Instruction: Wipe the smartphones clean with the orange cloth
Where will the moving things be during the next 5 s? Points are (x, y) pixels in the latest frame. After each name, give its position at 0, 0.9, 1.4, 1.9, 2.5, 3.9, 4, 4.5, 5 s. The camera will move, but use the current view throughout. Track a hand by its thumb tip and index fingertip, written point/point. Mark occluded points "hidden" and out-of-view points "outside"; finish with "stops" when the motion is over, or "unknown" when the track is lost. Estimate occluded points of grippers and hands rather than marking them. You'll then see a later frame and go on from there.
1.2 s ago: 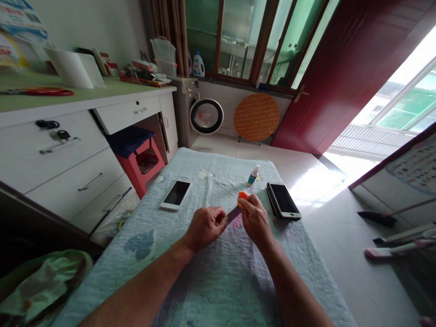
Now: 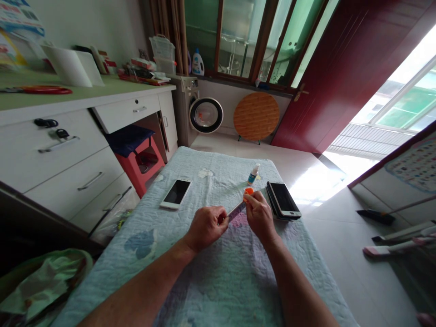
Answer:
orange cloth: (249, 193) (251, 191) (251, 199) (247, 203) (248, 202) (239, 206) (239, 206) (237, 203) (233, 231)
left hand: (226, 218)/(224, 224) (225, 217)/(223, 223) (226, 217)/(224, 223) (228, 224)/(226, 230) (230, 226)/(229, 231) (241, 239)/(240, 245) (241, 239)/(240, 244) (235, 235)/(231, 228) (235, 233)/(230, 230)
right hand: (247, 200)/(240, 199) (250, 195)/(246, 192) (251, 199)/(247, 204) (248, 210)/(243, 212) (248, 205)/(243, 200) (240, 207)/(236, 208) (240, 207)/(236, 205) (236, 212)/(232, 212) (237, 232)/(234, 239)

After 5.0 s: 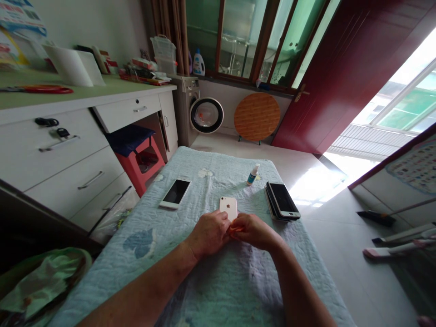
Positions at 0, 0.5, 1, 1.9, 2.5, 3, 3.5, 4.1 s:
orange cloth: (232, 231) (233, 202) (228, 211) (238, 216) (237, 203) (228, 216) (235, 201) (229, 202)
left hand: (234, 233)/(229, 230) (230, 234)/(227, 232) (227, 233)/(226, 230) (230, 237)/(226, 229) (225, 235)/(229, 228) (230, 230)/(232, 221) (228, 233)/(228, 223) (227, 233)/(230, 215)
right hand: (236, 232)/(233, 240) (233, 208)/(229, 209) (232, 217)/(226, 222) (238, 216)/(237, 223) (237, 205)/(235, 210) (230, 219)/(227, 222) (239, 203)/(234, 201) (231, 211)/(224, 208)

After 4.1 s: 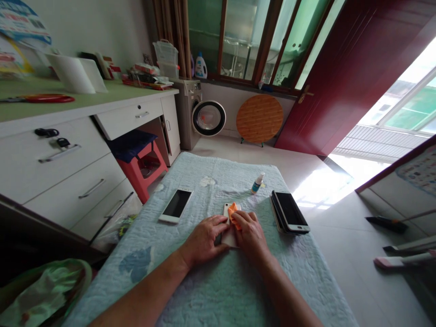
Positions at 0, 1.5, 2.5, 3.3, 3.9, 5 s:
orange cloth: (233, 213) (236, 205) (236, 201) (219, 210) (219, 205) (221, 202)
left hand: (231, 249)/(234, 228) (231, 249)/(233, 228) (232, 249)/(234, 228) (237, 246)/(235, 234) (232, 245)/(232, 238) (231, 245)/(230, 239)
right hand: (234, 223)/(228, 221) (236, 203)/(235, 207) (236, 205)/(233, 207) (223, 216)/(218, 219) (221, 209)/(218, 209) (224, 207)/(219, 205)

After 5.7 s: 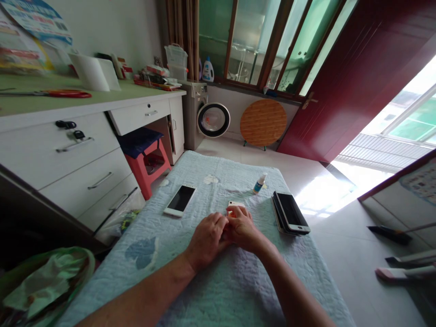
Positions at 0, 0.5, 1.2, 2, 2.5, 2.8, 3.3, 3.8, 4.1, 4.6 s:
orange cloth: (228, 215) (230, 218) (232, 215) (234, 202) (231, 202) (239, 202) (235, 205) (233, 215) (232, 214) (233, 224)
left hand: (235, 236)/(230, 228) (234, 240)/(230, 211) (237, 244)/(236, 225) (233, 242)/(233, 228) stops
right hand: (224, 229)/(220, 228) (230, 224)/(225, 219) (233, 224)/(229, 223) (235, 215)/(231, 204) (233, 214)/(229, 204) (237, 216)/(237, 203) (237, 219)/(231, 211) (237, 223)/(230, 224) (235, 220)/(230, 223) (236, 221)/(234, 217)

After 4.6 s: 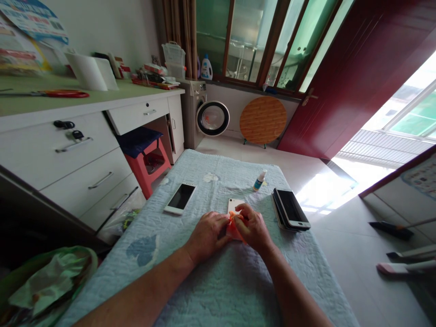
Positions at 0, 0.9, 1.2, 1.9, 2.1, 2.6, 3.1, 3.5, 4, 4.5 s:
orange cloth: (233, 221) (234, 211) (234, 207) (235, 208) (239, 205) (235, 209) (239, 204) (237, 207) (240, 203) (240, 201)
right hand: (236, 218)/(234, 214) (241, 214)/(235, 207) (240, 211)/(237, 212) (240, 211)/(236, 212) (241, 207)/(236, 206) (236, 215)/(236, 211) (241, 208)/(237, 212) (239, 214)/(235, 216) (242, 209)/(237, 209) (243, 203)/(238, 207)

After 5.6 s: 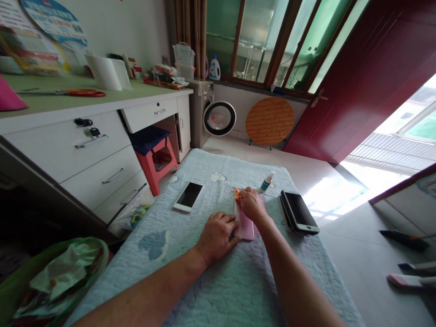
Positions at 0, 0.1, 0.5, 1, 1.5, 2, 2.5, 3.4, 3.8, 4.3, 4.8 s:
orange cloth: (238, 194) (242, 195) (247, 196) (232, 196) (238, 194) (240, 198) (238, 197) (237, 196) (237, 195) (239, 196) (241, 200)

